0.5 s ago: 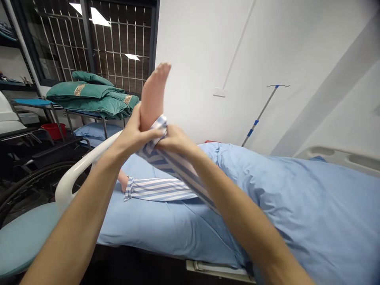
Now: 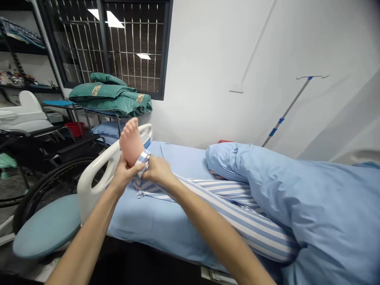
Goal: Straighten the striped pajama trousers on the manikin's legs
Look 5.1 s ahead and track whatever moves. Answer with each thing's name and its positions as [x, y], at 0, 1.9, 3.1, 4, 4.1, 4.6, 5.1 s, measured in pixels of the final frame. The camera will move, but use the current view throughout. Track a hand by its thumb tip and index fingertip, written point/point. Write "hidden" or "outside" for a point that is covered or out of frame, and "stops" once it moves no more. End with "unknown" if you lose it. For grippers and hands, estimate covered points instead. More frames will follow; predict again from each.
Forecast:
manikin's left leg in striped pajamas: [214, 208] [211, 205] [214, 204] [200, 212] [194, 216] [192, 224] [193, 222]
left hand: [143, 164]/[136, 149] [143, 164]/[132, 153] [147, 163]/[134, 152] [133, 182]/[127, 175] [131, 192]/[125, 185] [130, 204]/[128, 200] [130, 207]/[123, 204]
right hand: [140, 175]/[147, 163] [140, 175]/[146, 165] [142, 176]/[148, 166] [132, 195]/[138, 182] [132, 204]/[137, 191] [134, 212]/[137, 200] [133, 214]/[138, 200]

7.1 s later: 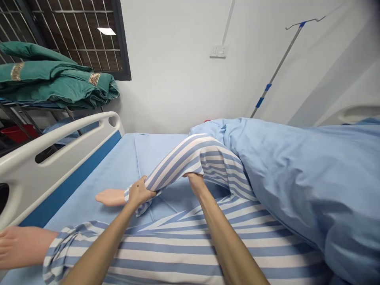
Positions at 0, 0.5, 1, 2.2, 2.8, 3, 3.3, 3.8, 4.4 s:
manikin's right leg in striped pajamas: [199, 154] [191, 160] [178, 180] [198, 154] [179, 179] [179, 175] [191, 159] [197, 153] [184, 171]
left hand: [153, 190]/[148, 181] [138, 191]/[135, 180] [105, 188]/[110, 174] [151, 190]/[145, 181] [106, 188]/[107, 177] [109, 190]/[110, 177] [132, 186]/[128, 175] [155, 190]/[149, 182] [115, 186]/[115, 175]

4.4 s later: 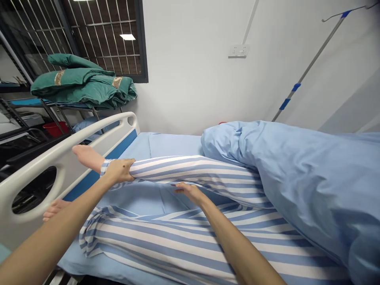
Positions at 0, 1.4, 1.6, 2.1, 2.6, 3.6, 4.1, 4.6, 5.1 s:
manikin's left leg in striped pajamas: [190, 247] [190, 247] [190, 247] [190, 247] [184, 239] [191, 237] [199, 244] [236, 207] [231, 208]
manikin's right leg in striped pajamas: [196, 170] [183, 182] [178, 182] [178, 201] stops
left hand: [134, 177]/[134, 168] [133, 184]/[138, 175] [133, 190]/[138, 175] [127, 260]/[139, 222] [124, 259]/[135, 219] [93, 232]/[108, 217] [103, 243]/[117, 220] [156, 249]/[158, 222] [156, 253]/[156, 228]
right hand: [178, 184]/[176, 186] [169, 209]/[165, 205] [171, 211]/[168, 206] [173, 210]/[170, 206] [164, 244]/[160, 241] [19, 210]/[33, 214] [48, 266]/[65, 242] outside/[231, 237] outside/[229, 238]

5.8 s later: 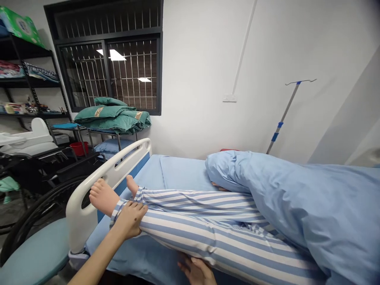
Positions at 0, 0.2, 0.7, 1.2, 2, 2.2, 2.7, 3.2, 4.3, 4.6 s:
manikin's left leg in striped pajamas: [202, 238] [199, 246] [201, 252] [224, 215] [227, 222] [223, 227] [208, 240] [202, 249] [231, 215] [232, 218]
left hand: [138, 226]/[147, 212] [137, 233]/[146, 220] [137, 238]/[145, 225] [162, 226]/[166, 208] [167, 235]/[169, 219] [158, 231]/[163, 214] [140, 220]/[147, 208] [137, 230]/[147, 220] [175, 233]/[177, 219] [176, 236]/[177, 221]
right hand: [194, 258]/[191, 249] [186, 265]/[184, 255] [186, 270]/[188, 266] [217, 245]/[212, 224] [220, 242]/[215, 225] [214, 246]/[209, 230] [193, 254]/[192, 249] [187, 262]/[187, 251] [229, 238]/[223, 224] [228, 238]/[222, 226]

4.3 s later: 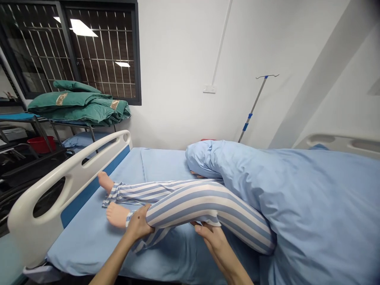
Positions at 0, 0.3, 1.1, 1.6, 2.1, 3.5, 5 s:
manikin's left leg in striped pajamas: [203, 200] [204, 203] [182, 227] [178, 230] [180, 235] [173, 237] [173, 237]
left hand: [150, 226]/[152, 212] [151, 229]/[153, 214] [108, 223]/[117, 210] [109, 220]/[117, 210] [111, 229]/[120, 217] [103, 242]/[101, 234] [82, 239]/[89, 226]
right hand: [196, 225]/[193, 212] [195, 225]/[191, 213] [166, 242]/[167, 241] [160, 243]/[161, 239] [160, 247]/[161, 249] [92, 234]/[97, 211] [120, 241]/[123, 222]

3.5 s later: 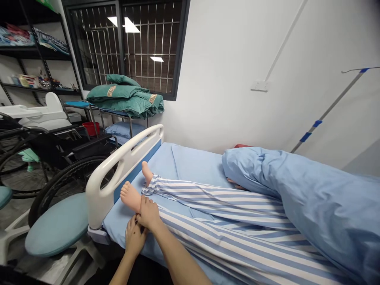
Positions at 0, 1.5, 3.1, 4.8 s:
left hand: [145, 225]/[142, 217] [135, 219]/[139, 209] unknown
right hand: [138, 216]/[142, 196] [163, 231]/[164, 214] [155, 194]/[156, 188] unknown

